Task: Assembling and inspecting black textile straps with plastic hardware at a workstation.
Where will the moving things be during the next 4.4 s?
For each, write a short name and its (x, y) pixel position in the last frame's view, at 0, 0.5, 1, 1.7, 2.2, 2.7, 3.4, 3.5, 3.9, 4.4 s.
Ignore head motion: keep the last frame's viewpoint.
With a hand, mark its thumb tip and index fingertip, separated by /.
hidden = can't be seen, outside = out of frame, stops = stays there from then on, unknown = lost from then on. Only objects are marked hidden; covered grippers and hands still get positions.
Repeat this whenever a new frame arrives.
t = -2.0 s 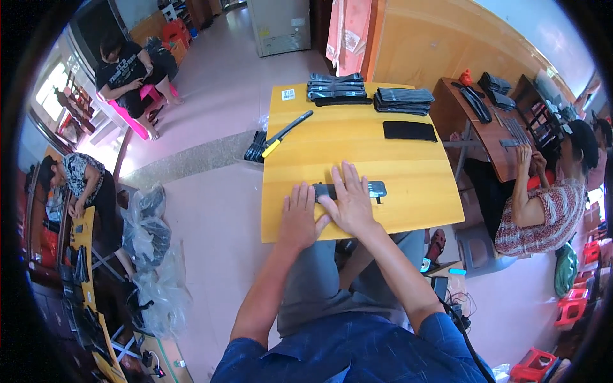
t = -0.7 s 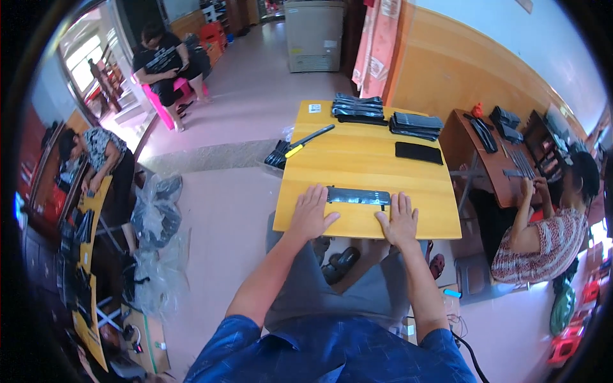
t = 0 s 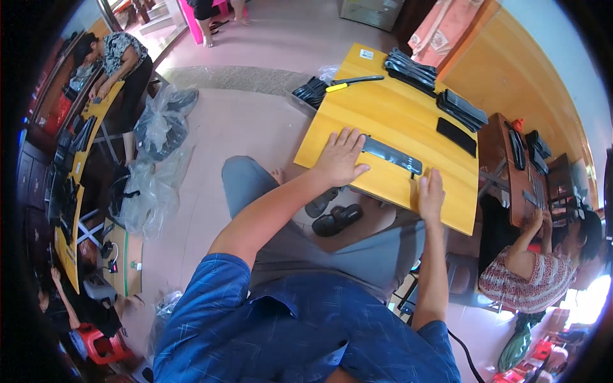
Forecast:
right hand: (417, 177)/(431, 167) (266, 174)/(286, 152) (262, 273)/(252, 253) (290, 253)/(254, 258) (280, 266)/(257, 267) (282, 266)/(260, 267) (273, 261)/(249, 259) (273, 262)/(249, 260) (274, 260)/(252, 253) (273, 255)/(252, 249)

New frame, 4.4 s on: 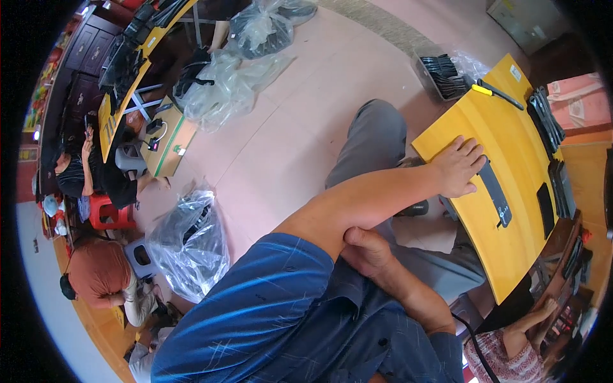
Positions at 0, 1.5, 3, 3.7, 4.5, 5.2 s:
yellow-handled awl: (485, 92) (485, 92) (486, 95) (520, 177) (511, 247) (507, 243)
narrow black strap with rounded plastic end: (502, 94) (502, 94) (504, 116) (516, 195) (509, 270) (515, 270)
left hand: (474, 189)/(483, 157) (476, 194)/(490, 163) (366, 141)/(366, 111) (423, 344)/(488, 286) unknown
right hand: (352, 233)/(328, 211) (396, 191)/(373, 182) (490, 107)/(495, 98) (520, 185)/(524, 182) (509, 256)/(513, 252) (502, 255)/(511, 244)

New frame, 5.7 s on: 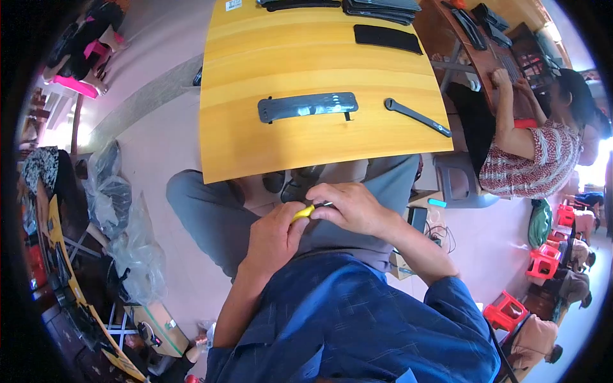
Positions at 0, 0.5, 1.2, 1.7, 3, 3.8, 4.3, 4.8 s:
yellow-handled awl: (307, 211) (314, 214) (329, 207) hidden hidden hidden hidden hidden
left hand: (307, 220)/(302, 210) (312, 223)/(308, 215) (326, 217)/(317, 210) (509, 284)/(504, 275) (454, 292)/(457, 286) (437, 286)/(439, 281) (439, 281)/(444, 275) (441, 281)/(444, 276)
right hand: (314, 214)/(315, 200) (324, 201)/(318, 199) (330, 190)/(320, 195) (274, 263)/(271, 264) (288, 254)/(284, 257) (291, 248)/(286, 252) (293, 245)/(288, 248) (294, 241)/(287, 246)

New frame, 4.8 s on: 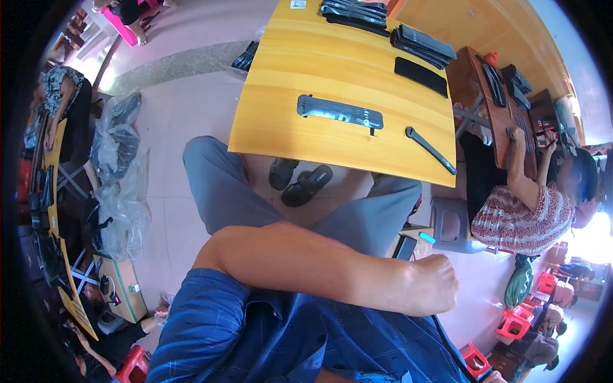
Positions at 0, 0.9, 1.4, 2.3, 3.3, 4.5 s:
yellow-handled awl: hidden hidden hidden hidden (407, 147) (319, 198)
left hand: (424, 298)/(427, 293) (415, 291)/(412, 283) (410, 288)/(409, 283) (369, 267)/(374, 256) (321, 234)/(323, 229) (319, 205)/(323, 190)
right hand: (296, 227)/(288, 231) (295, 242)/(291, 245) (295, 243)/(288, 247) (333, 233)/(327, 230) (419, 145)/(414, 142) (338, 188)/(336, 182)

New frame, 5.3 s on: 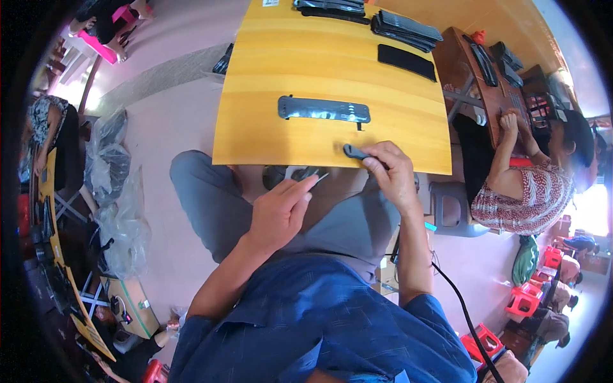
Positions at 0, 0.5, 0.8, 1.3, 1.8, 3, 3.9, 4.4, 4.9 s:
yellow-handled awl: (315, 182) (311, 168) (311, 168) hidden hidden hidden hidden hidden hidden
narrow black strap with rounded plastic end: (376, 163) (345, 162) (346, 163) (345, 163) (344, 164) (343, 164) stops
left hand: (306, 197)/(314, 179) (302, 184)/(308, 168) (305, 183)/(311, 167) (307, 180)/(311, 159) (310, 172)/(302, 154) (302, 174)/(299, 149) (299, 167)/(301, 149) (296, 160)/(297, 154) (290, 161)/(298, 151)
right hand: (366, 162)/(365, 152) (328, 162)/(325, 152) (328, 163)/(326, 153) (328, 164)/(325, 154) (327, 165)/(326, 156) (325, 164)/(325, 157) (326, 162)/(327, 156) (313, 156)/(315, 153) (314, 154)/(316, 152)

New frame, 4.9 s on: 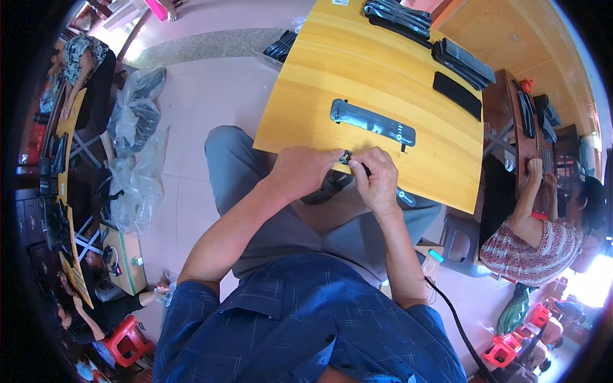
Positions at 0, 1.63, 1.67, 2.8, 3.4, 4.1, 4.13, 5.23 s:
yellow-handled awl: hidden (310, 170) (311, 169) (277, 251) (263, 265) hidden hidden hidden
narrow black strap with rounded plastic end: (376, 178) (375, 178) (375, 180) (315, 285) (323, 282) (364, 251) (362, 249) (374, 246)
left hand: (329, 162)/(338, 154) (325, 166)/(316, 169) (326, 168)/(316, 173) (281, 236)/(299, 236) (263, 246)/(278, 249) (322, 245)/(316, 252) (325, 245)/(319, 252) (317, 266)/(314, 265)
right hand: (354, 162)/(357, 160) (349, 159)/(354, 158) (348, 160)/(353, 160) (317, 285)/(323, 283) (329, 284)/(332, 282) (370, 243)/(370, 243) (369, 242)/(370, 242) (382, 240)/(382, 243)

